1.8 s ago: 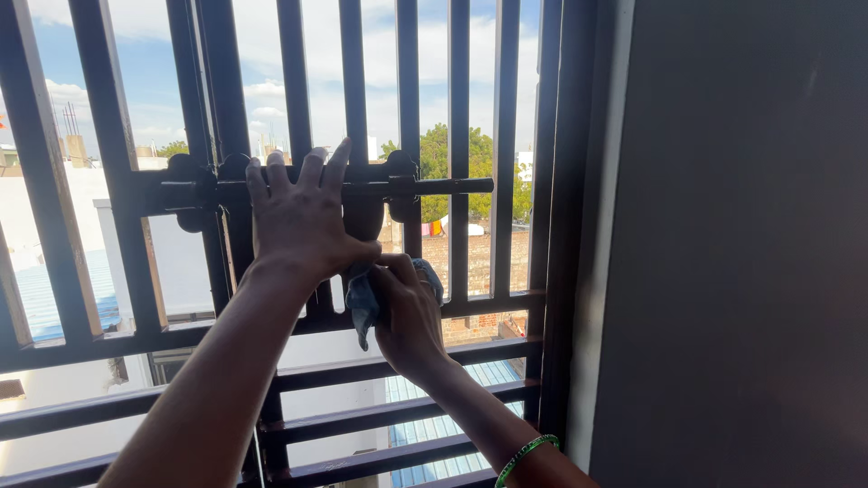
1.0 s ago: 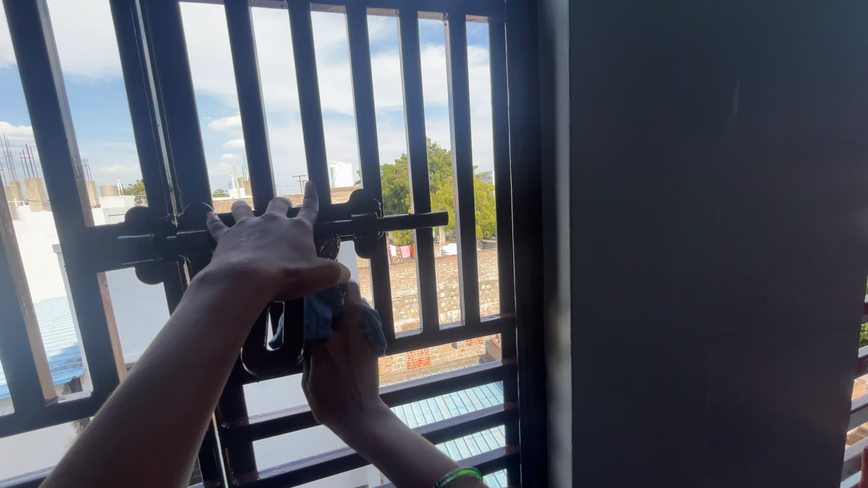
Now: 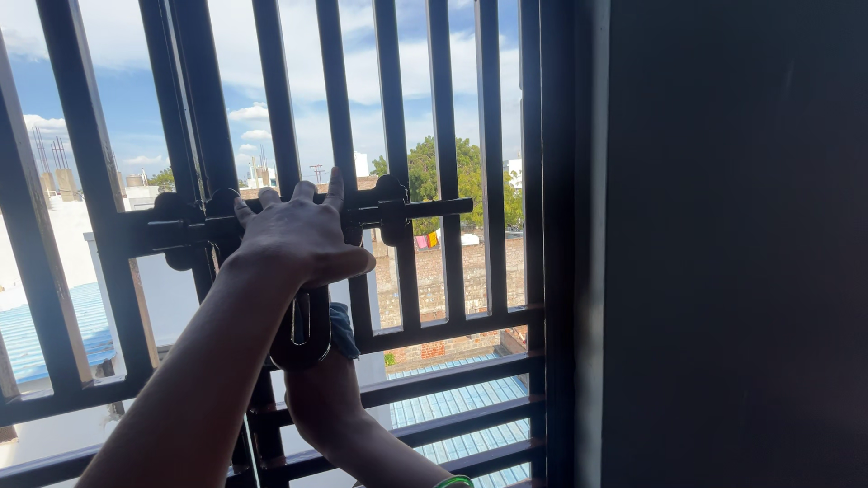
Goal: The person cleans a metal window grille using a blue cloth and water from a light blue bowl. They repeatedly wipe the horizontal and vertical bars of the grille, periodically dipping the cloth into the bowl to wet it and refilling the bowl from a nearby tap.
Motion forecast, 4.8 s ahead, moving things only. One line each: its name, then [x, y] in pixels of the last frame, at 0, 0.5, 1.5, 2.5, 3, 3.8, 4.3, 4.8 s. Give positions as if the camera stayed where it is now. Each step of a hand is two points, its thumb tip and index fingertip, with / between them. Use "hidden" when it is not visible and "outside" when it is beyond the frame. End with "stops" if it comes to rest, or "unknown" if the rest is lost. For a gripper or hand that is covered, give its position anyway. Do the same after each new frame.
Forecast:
blue cloth: [342, 331] [402, 370] [315, 120] [344, 137] [308, 53] [373, 153] [382, 111] [428, 113]
left hand: [361, 260]/[335, 172] [371, 294]/[345, 185] [247, 161]/[245, 143] [301, 135]/[282, 144] [303, 91]/[302, 52] [357, 192]/[355, 176] [347, 161]/[364, 126] [366, 191]/[342, 143]
right hand: [307, 365]/[281, 347] [385, 321]/[357, 302] [253, 133]/[255, 127] [305, 138]/[301, 117] [304, 59]/[313, 12] [361, 184]/[355, 135] [372, 119]/[377, 89] [418, 116]/[420, 102]

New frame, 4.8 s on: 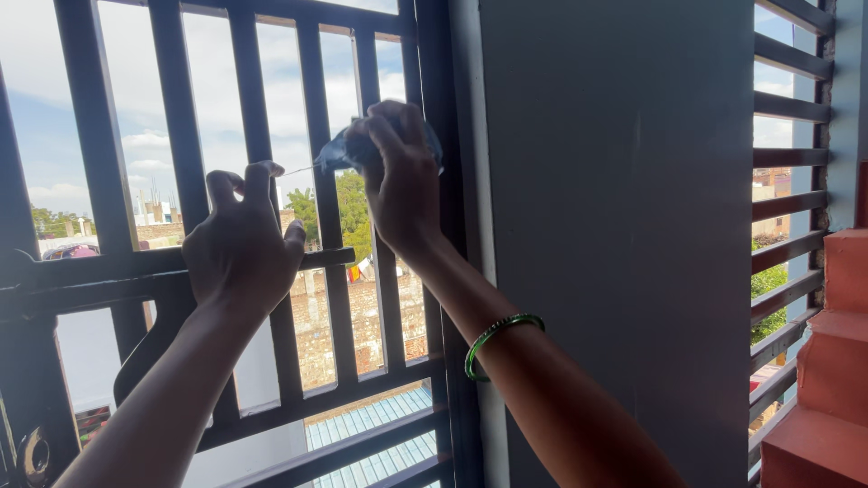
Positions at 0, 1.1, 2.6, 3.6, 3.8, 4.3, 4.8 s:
blue cloth: [366, 146] [440, 249] [411, 358] [249, 468] [228, 477] [411, 410] [280, 448]
left hand: [296, 231]/[267, 178] [315, 203]/[280, 217] [345, 259]/[308, 207] [294, 320]/[259, 237] [290, 317]/[258, 235] [290, 310]/[256, 236] [304, 302]/[266, 230]
right hand: [356, 149]/[357, 135] [430, 274]/[410, 220] [395, 378]/[390, 373] outside outside [391, 449]/[377, 416] outside/[231, 468]

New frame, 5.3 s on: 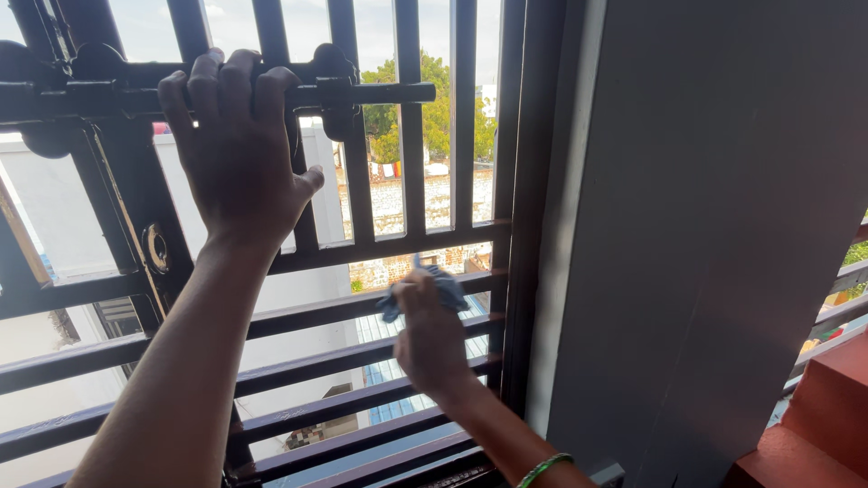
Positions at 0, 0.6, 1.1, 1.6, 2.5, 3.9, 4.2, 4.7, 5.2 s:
blue cloth: [430, 289] [370, 300] [356, 310] [410, 326] [388, 338] [362, 387] [327, 385] [480, 356] [333, 384]
left hand: [322, 166]/[276, 84] [309, 172]/[271, 92] [323, 162]/[280, 75] [318, 167]/[281, 79] [325, 261]/[305, 203] [297, 269]/[306, 232] [304, 272]/[314, 231] stops
right hand: [411, 316]/[394, 286] [354, 344]/[333, 321] [342, 343]/[329, 330] [392, 346]/[380, 336] [371, 367]/[356, 355] [335, 425]/[321, 395] [288, 434]/[285, 403] [444, 377]/[438, 356] [308, 414]/[297, 391]

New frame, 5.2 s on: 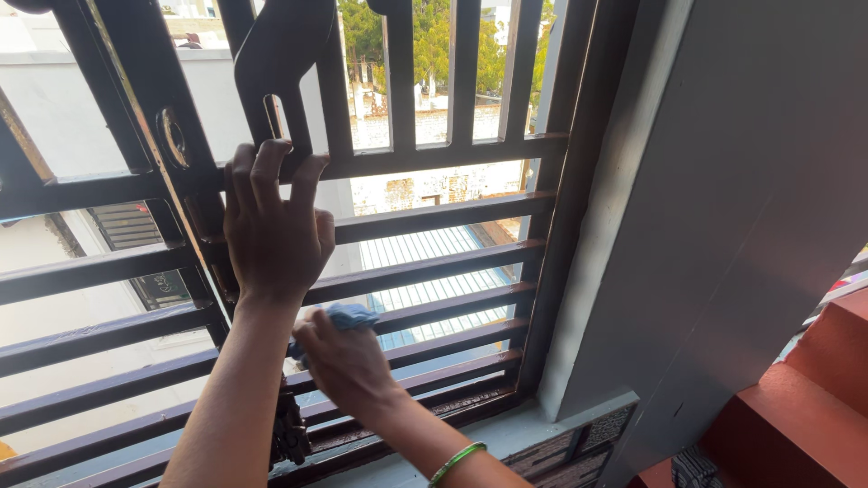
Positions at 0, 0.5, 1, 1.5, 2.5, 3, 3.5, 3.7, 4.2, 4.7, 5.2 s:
blue cloth: [339, 321] [465, 293] [394, 309] [461, 334] [428, 340] [431, 330] [381, 348] [355, 362] [480, 379] [419, 378] [369, 398]
left hand: [303, 204]/[316, 155] [297, 199]/[302, 157] [300, 208]/[310, 158] [342, 236]/[319, 213] [331, 253]/[317, 203] [333, 253]/[315, 206] [341, 254]/[321, 208] stops
right hand: [315, 350]/[303, 328] [434, 316]/[428, 295] [378, 340]/[361, 324] [432, 356]/[426, 348] [382, 382]/[394, 332] [412, 360]/[402, 345] [344, 391]/[337, 357] [348, 396]/[317, 369] [462, 396]/[445, 373] [407, 408]/[399, 383] [359, 433]/[334, 401]

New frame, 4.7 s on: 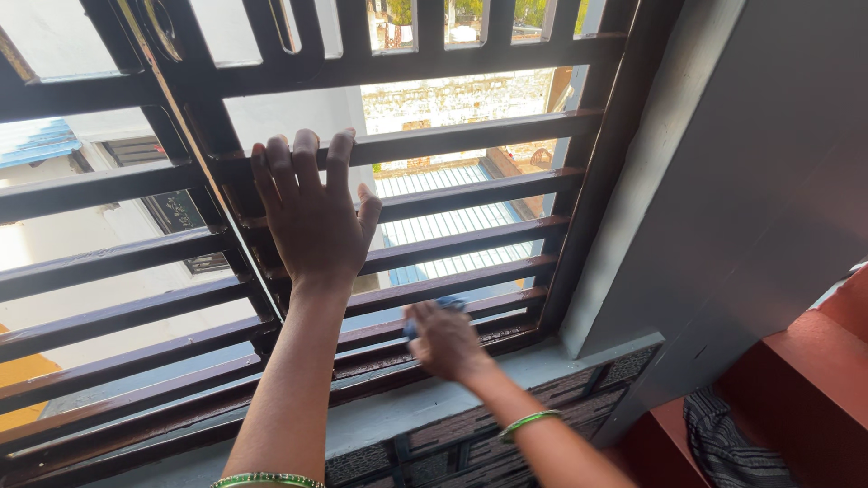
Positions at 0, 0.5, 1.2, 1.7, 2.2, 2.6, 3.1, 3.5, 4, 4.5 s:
blue cloth: [435, 313] [386, 328] [489, 306] [571, 315] [818, 393] outside outside outside outside outside
left hand: [358, 186]/[340, 133] [357, 185]/[337, 132] [357, 190]/[339, 135] [461, 199]/[455, 144] [808, 403]/[786, 372] outside outside outside [790, 487]/[796, 471] outside/[758, 477]
right hand: [423, 340]/[415, 316] [376, 360]/[352, 330] [472, 328]/[458, 305] [583, 317]/[560, 303] [840, 399]/[819, 382] outside outside outside outside/[746, 487] outside/[746, 481]

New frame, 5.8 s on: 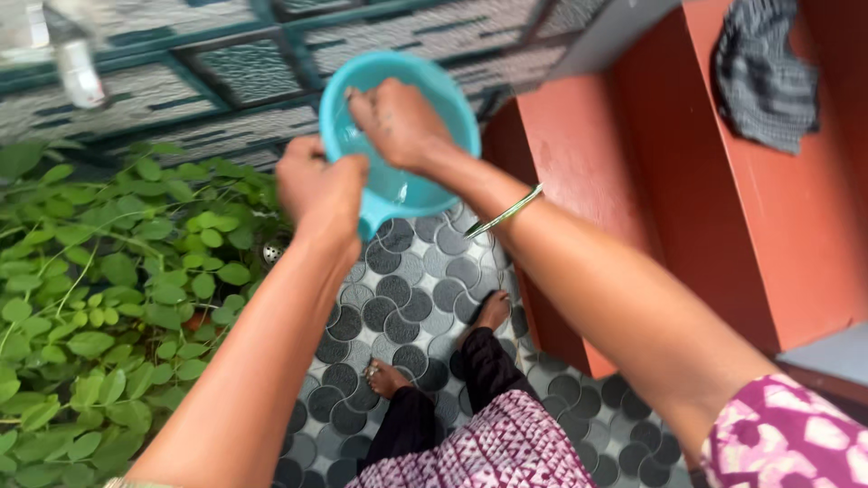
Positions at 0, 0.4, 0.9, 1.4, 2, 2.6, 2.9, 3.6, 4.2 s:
blue cloth: hidden [197, 211] [240, 226] hidden hidden hidden hidden hidden [143, 180]
light blue plastic bowl with handle: [400, 138] [160, 230] [142, 207] [229, 216] [159, 229] [91, 209] [100, 214] [138, 194] [56, 233]
left hand: [358, 163]/[341, 151] [196, 240]/[178, 234] [212, 222]/[198, 223] [225, 214]/[235, 221] [199, 184]/[185, 174] [185, 171]/[163, 149] [197, 162]/[186, 153] [268, 146]/[253, 129] [155, 173]/[158, 212]
right hand: [349, 93]/[376, 130] [168, 194]/[225, 208] [271, 267]/[228, 234] [270, 200]/[253, 203] [225, 196]/[213, 191] [207, 186]/[202, 155] [226, 191]/[232, 157] [288, 170]/[300, 144] [140, 224]/[105, 156]

